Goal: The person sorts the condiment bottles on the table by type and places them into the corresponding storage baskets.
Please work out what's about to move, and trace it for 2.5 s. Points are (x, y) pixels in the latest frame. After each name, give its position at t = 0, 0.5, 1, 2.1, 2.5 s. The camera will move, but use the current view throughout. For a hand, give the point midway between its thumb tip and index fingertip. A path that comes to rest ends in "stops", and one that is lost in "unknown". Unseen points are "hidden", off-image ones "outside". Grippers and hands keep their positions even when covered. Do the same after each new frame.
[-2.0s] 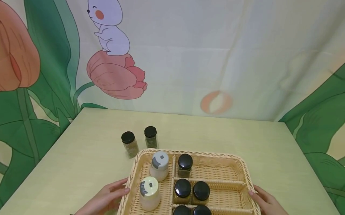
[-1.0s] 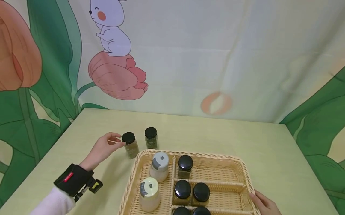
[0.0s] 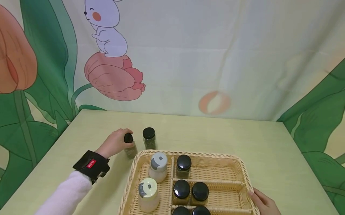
black-lidded jar of brown spice: (129, 146) (129, 145) (128, 142) (141, 122) (161, 119)
left hand: (134, 135) (133, 137) (131, 134) (145, 116) (162, 114)

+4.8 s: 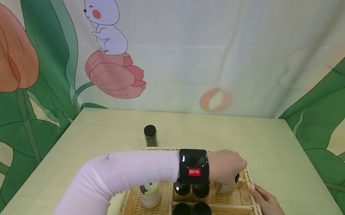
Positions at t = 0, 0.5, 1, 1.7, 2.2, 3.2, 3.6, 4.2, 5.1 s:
black-lidded jar of brown spice: (226, 185) (223, 192) (220, 195) (219, 196) (221, 190) stops
left hand: (224, 171) (221, 177) (219, 182) (220, 184) (222, 180) (193, 130) (178, 125) (162, 126) (153, 130)

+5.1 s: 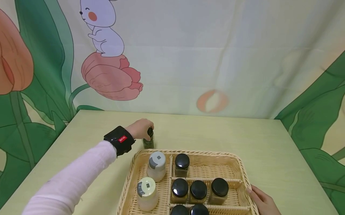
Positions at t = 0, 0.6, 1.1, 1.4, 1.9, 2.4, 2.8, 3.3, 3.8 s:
black-lidded jar of green herbs: (148, 138) (151, 134) (168, 127) (181, 128) (203, 143) (206, 158) (204, 165) (202, 168) (201, 169)
left hand: (150, 132) (153, 127) (169, 119) (180, 121) (199, 134) (202, 147) (201, 154) (199, 158) (198, 160)

